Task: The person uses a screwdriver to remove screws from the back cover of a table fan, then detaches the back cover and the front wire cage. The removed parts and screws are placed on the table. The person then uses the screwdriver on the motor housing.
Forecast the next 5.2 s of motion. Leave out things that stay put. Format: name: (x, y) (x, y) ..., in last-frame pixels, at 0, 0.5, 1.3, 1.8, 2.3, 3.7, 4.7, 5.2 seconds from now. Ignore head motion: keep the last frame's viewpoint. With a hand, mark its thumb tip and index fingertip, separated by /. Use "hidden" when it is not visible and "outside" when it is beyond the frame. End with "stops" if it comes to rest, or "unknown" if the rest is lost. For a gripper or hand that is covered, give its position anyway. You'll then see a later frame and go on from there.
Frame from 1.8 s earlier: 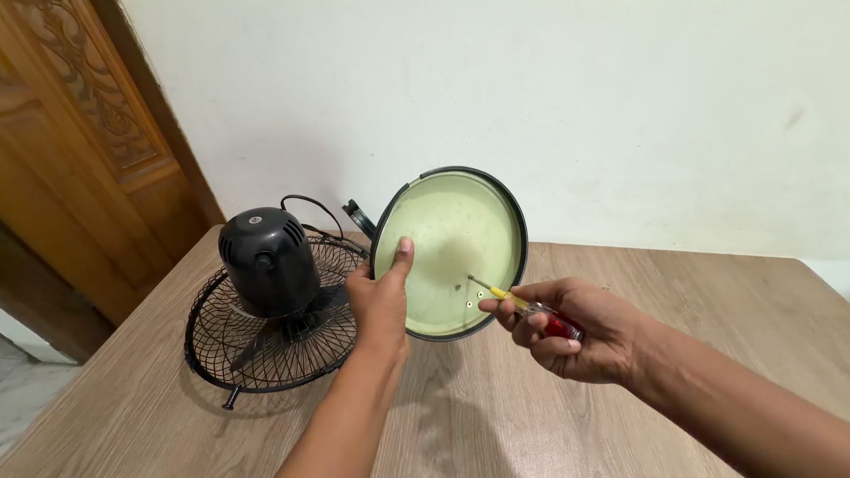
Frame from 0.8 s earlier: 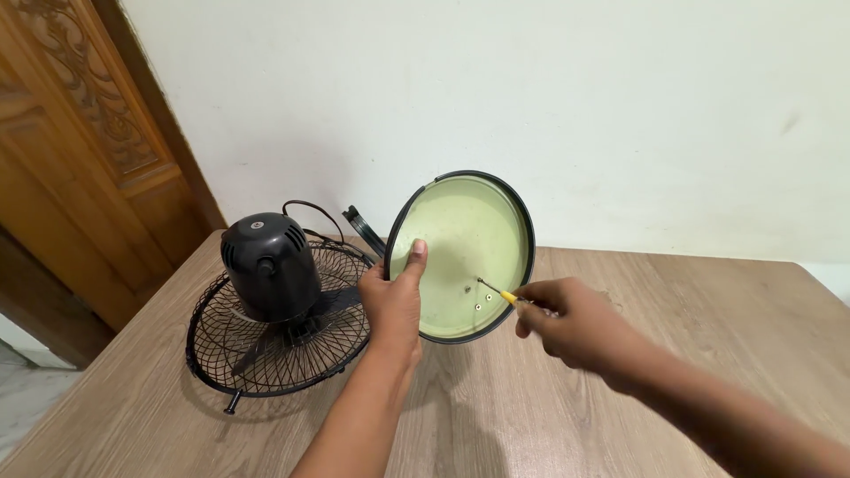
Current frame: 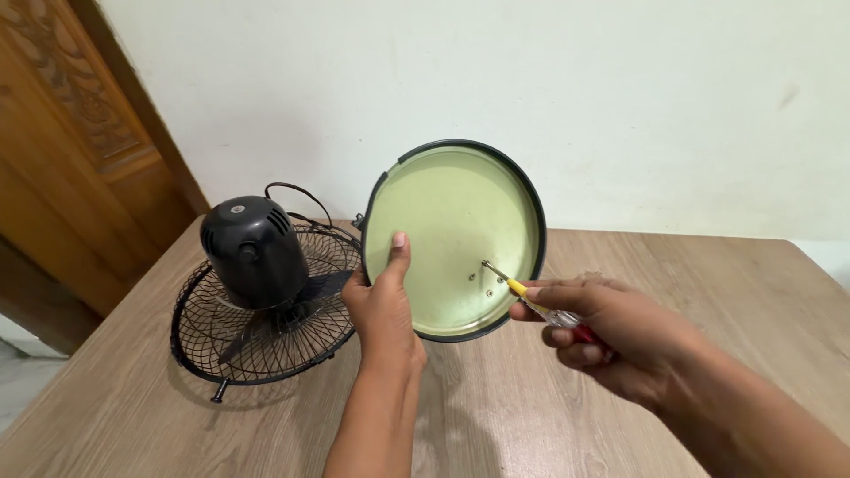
yellow and red screwdriver: (550, 311) (525, 299) (538, 307) (537, 310) (550, 318) (541, 305) (531, 308) (541, 300)
small metal screw: (501, 280) (493, 281) (492, 290) (495, 288) (492, 284) (485, 280) stops
right hand: (548, 295)/(532, 303) (522, 309)/(526, 302) (534, 310)/(530, 305) (534, 315)/(536, 309) (538, 293)/(523, 305) (523, 295)/(505, 288) (520, 298)/(512, 298) (528, 283)/(508, 286)

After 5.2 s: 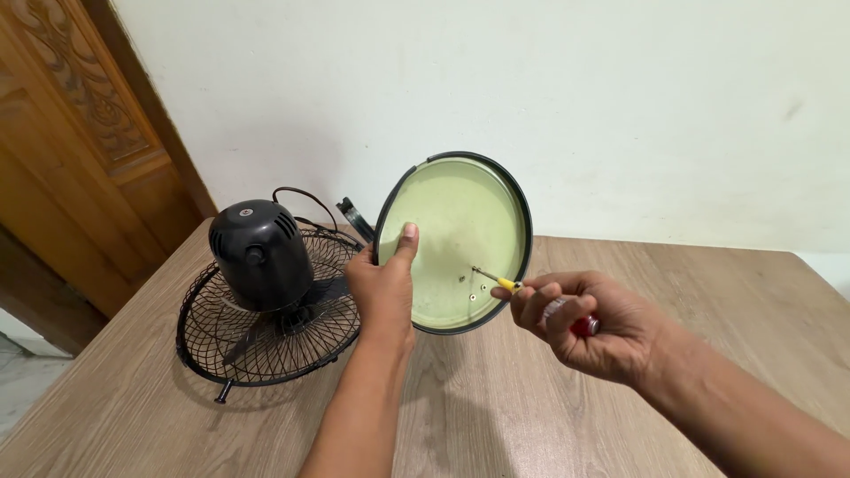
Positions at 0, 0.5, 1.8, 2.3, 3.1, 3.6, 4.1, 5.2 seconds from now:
yellow and red screwdriver: (542, 303) (524, 313) (538, 312) (519, 299) (545, 268) (512, 270) (607, 295) (536, 329)
right hand: (529, 286)/(508, 289) (521, 305)/(509, 305) (526, 288)/(506, 305) (516, 296)/(510, 295) (511, 259)/(508, 293) (492, 280)/(502, 284) (570, 296)/(582, 300) (518, 336)/(514, 307)

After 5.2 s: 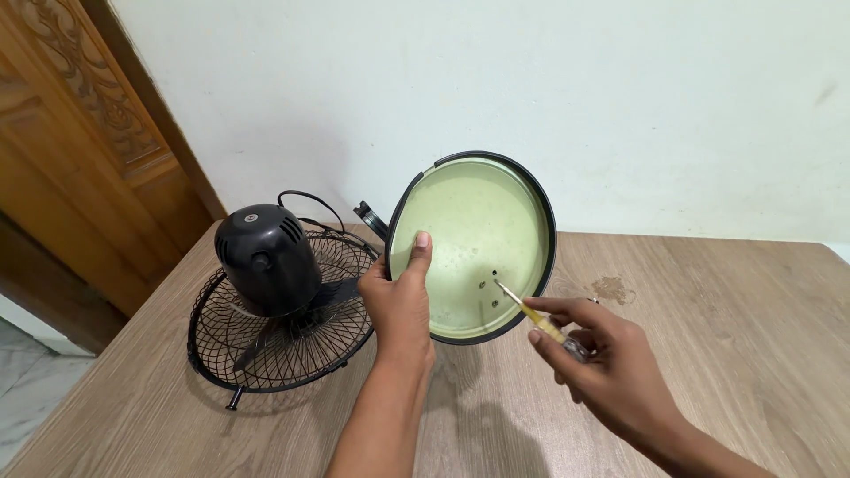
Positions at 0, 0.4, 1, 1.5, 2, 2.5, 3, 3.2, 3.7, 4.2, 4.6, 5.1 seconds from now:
yellow and red screwdriver: (552, 331) (545, 332) (535, 320) (529, 313) (554, 319) (513, 308) (507, 300) (515, 308) (532, 311) (539, 318) (503, 299) (529, 313)
right hand: (534, 338)/(529, 307) (518, 333)/(516, 306) (524, 327)/(522, 310) (523, 321)/(519, 315) (532, 300)/(519, 308) (518, 304)/(509, 300) (521, 323)/(509, 294) (518, 315)/(507, 292) (524, 316)/(499, 289) (519, 301)/(502, 303) (515, 315)/(504, 293) (519, 292)/(497, 290)

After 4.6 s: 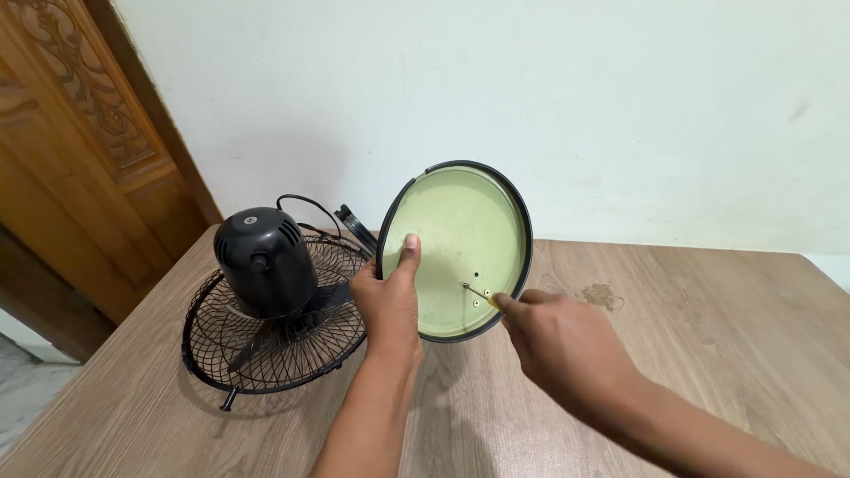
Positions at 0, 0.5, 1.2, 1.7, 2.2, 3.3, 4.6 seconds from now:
yellow and red screwdriver: (495, 303) (521, 317) (538, 315) (500, 298) (515, 302) stops
right hand: (507, 319)/(497, 297) (511, 296)/(490, 295) (517, 301)/(497, 293) (514, 308)/(504, 295) (508, 307)/(511, 317) (511, 293)/(504, 294) (507, 300)/(502, 297)

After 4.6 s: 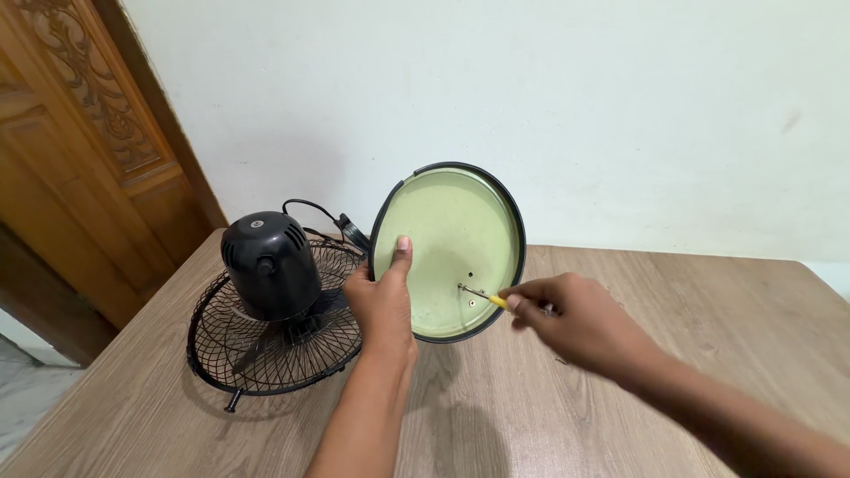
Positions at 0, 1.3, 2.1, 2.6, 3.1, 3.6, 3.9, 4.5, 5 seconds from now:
round green fan base with black rim: (446, 252) (447, 252) (449, 249) (450, 249) (452, 252) (448, 249) (451, 250) (454, 241) (465, 249)
yellow and red screwdriver: (511, 307) (519, 308) (530, 334) (514, 315) (521, 316) (525, 319) (510, 305) (535, 272) (506, 272)
small metal screw: (461, 287) (462, 284) (465, 283) (467, 283) (470, 285) (466, 283) (467, 284) (473, 275) (479, 283)
right hand: (508, 307)/(503, 303) (523, 311)/(524, 316) (505, 310)/(516, 335) (509, 315)/(516, 323) (506, 323)/(521, 321) (509, 328)/(508, 304) (510, 307)/(517, 309) (489, 268)/(507, 306) (483, 288)/(495, 296)

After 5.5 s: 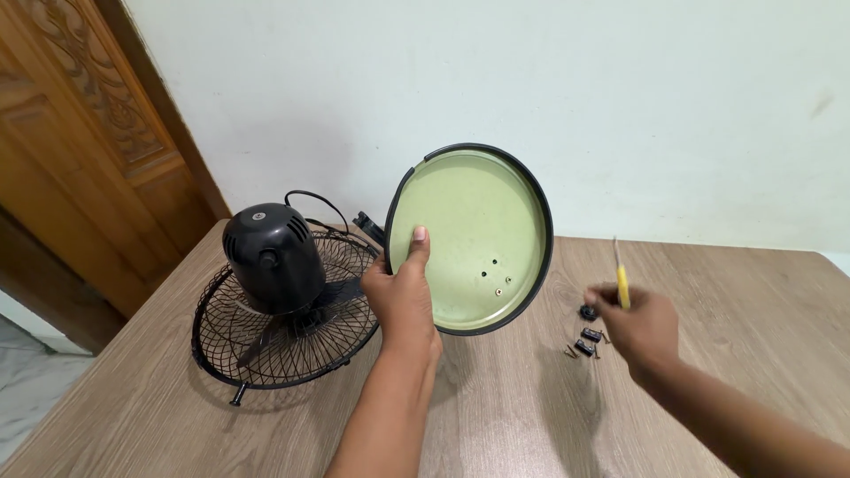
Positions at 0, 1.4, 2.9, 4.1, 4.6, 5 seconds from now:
round green fan base with black rim: (469, 239) (460, 239) (476, 251) (482, 249) stops
yellow and red screwdriver: (624, 293) (534, 322) (542, 318) (593, 291) (606, 287) (594, 311)
small metal screw: (507, 280) (501, 279) (504, 295) (524, 290) stops
left hand: (422, 230)/(427, 237) (412, 233)/(417, 242) (432, 237)/(434, 247) (433, 238)/(434, 246) (439, 232)/(440, 244) (448, 239)/(441, 246)
right hand: (586, 299)/(592, 298) (520, 321)/(524, 319) (541, 325)/(533, 312) (598, 289)/(610, 270) (600, 274)/(606, 282) (613, 288)/(586, 312)

